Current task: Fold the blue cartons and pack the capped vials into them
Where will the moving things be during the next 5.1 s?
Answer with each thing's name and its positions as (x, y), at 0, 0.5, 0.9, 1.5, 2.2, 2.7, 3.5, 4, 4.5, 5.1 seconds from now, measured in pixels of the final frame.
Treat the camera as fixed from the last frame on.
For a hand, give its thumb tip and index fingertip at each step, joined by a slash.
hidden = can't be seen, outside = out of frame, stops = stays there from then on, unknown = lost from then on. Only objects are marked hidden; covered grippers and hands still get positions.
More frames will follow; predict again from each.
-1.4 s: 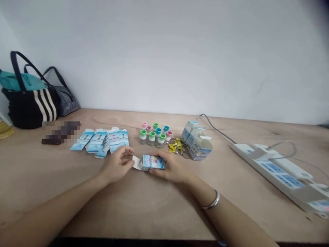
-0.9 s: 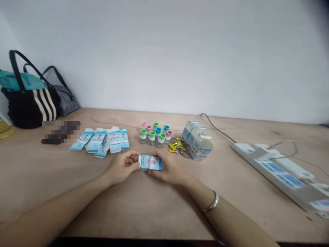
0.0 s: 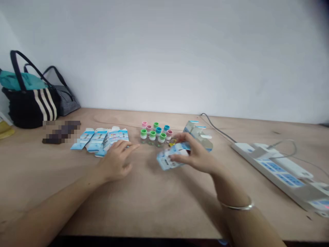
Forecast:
blue carton: (172, 157) (208, 159) (211, 156) stops
blue carton: (113, 138) (112, 139) (137, 148) (150, 161) (149, 164) (149, 154) (132, 123) (132, 126) stops
blue carton: (124, 136) (124, 136) (124, 136) (124, 136) (124, 136) (124, 136) (112, 131) (146, 131) (148, 165) (147, 161)
left hand: (131, 162)/(139, 146) (112, 146)/(121, 137) (119, 147)/(125, 136) (135, 160)/(139, 153) (139, 159)/(139, 156) (143, 166)/(143, 154) (124, 144)/(119, 135) (128, 153)/(128, 151) (125, 165)/(129, 167) (135, 163)/(140, 150)
right hand: (174, 156)/(175, 139) (200, 145)/(217, 135) (152, 167)/(154, 142) (151, 170)/(148, 156) (148, 175)/(146, 159) (150, 163)/(156, 141) (131, 123)/(137, 120) (167, 117)/(164, 118) (150, 177)/(147, 151) (144, 167)/(145, 156)

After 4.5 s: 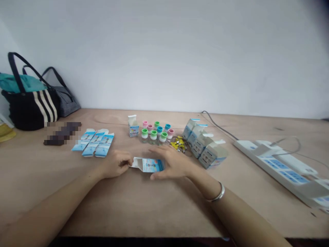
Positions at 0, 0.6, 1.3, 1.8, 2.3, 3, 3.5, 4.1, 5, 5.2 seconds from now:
blue carton: (150, 165) (149, 162) (148, 165) (148, 165) (147, 166) (135, 137) (134, 133) (130, 130) stops
blue carton: (94, 143) (94, 143) (94, 143) (94, 143) (94, 143) (94, 143) (94, 143) (96, 143) (148, 174) (149, 167)
left hand: (126, 165)/(131, 167) (136, 163)/(141, 150) (139, 158)/(139, 156) (141, 161)/(140, 155) (144, 176)/(147, 154) (133, 145)/(132, 139) (137, 137)/(126, 125) (98, 143)/(99, 129) (142, 159)/(142, 156) (139, 156)/(141, 156)
right hand: (152, 177)/(148, 151) (146, 167)/(146, 155) (146, 171)/(145, 157) (145, 172)/(144, 157) (145, 174)/(143, 157) (152, 158)/(152, 149) (152, 160)/(151, 152) (151, 161)/(151, 155) (150, 188)/(141, 157) (148, 178)/(143, 156)

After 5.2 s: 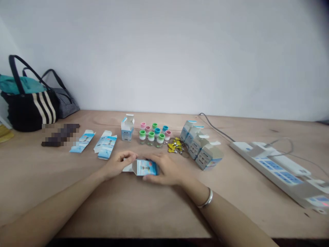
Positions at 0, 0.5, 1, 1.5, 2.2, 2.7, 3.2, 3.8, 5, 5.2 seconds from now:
blue carton: (145, 167) (147, 165) (145, 166) (146, 166) (127, 138) (122, 138) stops
blue carton: (105, 145) (105, 145) (105, 145) (105, 145) (105, 145) (101, 136) (145, 162) stops
left hand: (136, 157)/(139, 157) (135, 169)/(139, 165) (136, 161)/(136, 156) (142, 175)/(144, 156) (122, 148)/(121, 139) (100, 144)/(103, 130) (133, 168)/(145, 166) (135, 156)/(135, 150) (135, 162)/(136, 152) (137, 161)/(139, 155)
right hand: (145, 179)/(140, 157) (144, 171)/(144, 157) (144, 172)/(143, 157) (143, 173)/(142, 156) (149, 157)/(151, 144) (148, 160)/(150, 145) (162, 153)/(160, 137) (152, 158)/(151, 148) (145, 171)/(143, 155) (145, 172)/(145, 157)

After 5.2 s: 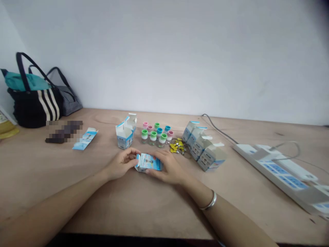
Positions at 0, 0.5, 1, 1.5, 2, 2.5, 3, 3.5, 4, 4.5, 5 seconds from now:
blue carton: (124, 137) (124, 137) (122, 131) (111, 128) stops
blue carton: (149, 163) (147, 164) (137, 142) (123, 136) stops
blue carton: (86, 139) (86, 139) (86, 139) (86, 139) (89, 135) (127, 129) (145, 176) (150, 162) stops
left hand: (139, 160)/(140, 154) (143, 174)/(148, 152) (135, 153)/(131, 141) (124, 146)/(120, 143) (98, 141)/(93, 132) (121, 140)/(117, 127) (140, 168)/(145, 156) (134, 166)/(137, 157) (138, 162)/(139, 152) (138, 156)/(137, 151) (139, 157)/(138, 150)
right hand: (146, 171)/(146, 156) (146, 172)/(145, 153) (154, 154)/(157, 140) (153, 157)/(154, 143) (152, 158)/(153, 146) (153, 156)/(169, 132) (153, 193)/(142, 157) (150, 170)/(148, 154) (149, 165)/(149, 154) stops

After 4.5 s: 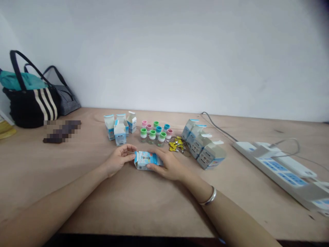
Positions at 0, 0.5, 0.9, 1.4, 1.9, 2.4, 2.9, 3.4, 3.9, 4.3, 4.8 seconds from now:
blue carton: (147, 161) (147, 161) (148, 160) (147, 155) (144, 154) (147, 154) (145, 157) (145, 158) (146, 159) stops
green-capped vial: (162, 139) (162, 139) (162, 139) (162, 139) (162, 139) (162, 139) (162, 139) (162, 138) (154, 146) (147, 151) (146, 155)
left hand: (137, 155)/(136, 150) (137, 156)/(137, 149) (143, 170)/(144, 148) (137, 153)/(138, 147) (143, 161)/(143, 144) (140, 156)/(141, 138) (139, 161)/(135, 153) (139, 160)/(134, 154) (141, 161)/(136, 155) (142, 161)/(137, 155) (142, 162)/(140, 153)
right hand: (148, 165)/(147, 154) (149, 165)/(147, 155) (147, 165)/(146, 153) (151, 156)/(152, 150) (151, 149)/(153, 147) (152, 151)/(152, 144) (151, 149)/(148, 144) (163, 139)/(164, 138) (154, 148)/(157, 146) (147, 153)/(148, 150) (178, 144)/(179, 146)

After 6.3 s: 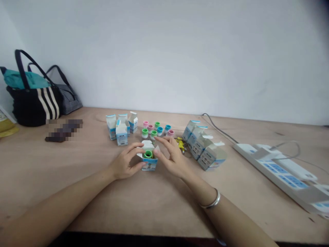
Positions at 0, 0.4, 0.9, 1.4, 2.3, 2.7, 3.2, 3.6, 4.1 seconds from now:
blue carton: (122, 134) (122, 134) (122, 134) (122, 134) (122, 134) (122, 134) (122, 134) (124, 134) (148, 161)
blue carton: (149, 161) (149, 160) (150, 159) (149, 161) (149, 161) (144, 160) (101, 142) stops
left hand: (143, 163)/(145, 153) (142, 161)/(137, 145) (144, 161)/(144, 154) (143, 162)/(141, 154) (143, 162)/(144, 153) (139, 164)/(143, 155) (108, 140)/(107, 127) (126, 138)/(124, 129) (139, 149)/(142, 148)
right hand: (155, 149)/(153, 139) (162, 143)/(160, 141) (154, 150)/(153, 139) (154, 154)/(155, 154) (154, 165)/(154, 162) (154, 165)/(152, 151) (153, 166)/(150, 157) (152, 165)/(149, 157) (154, 156)/(150, 153)

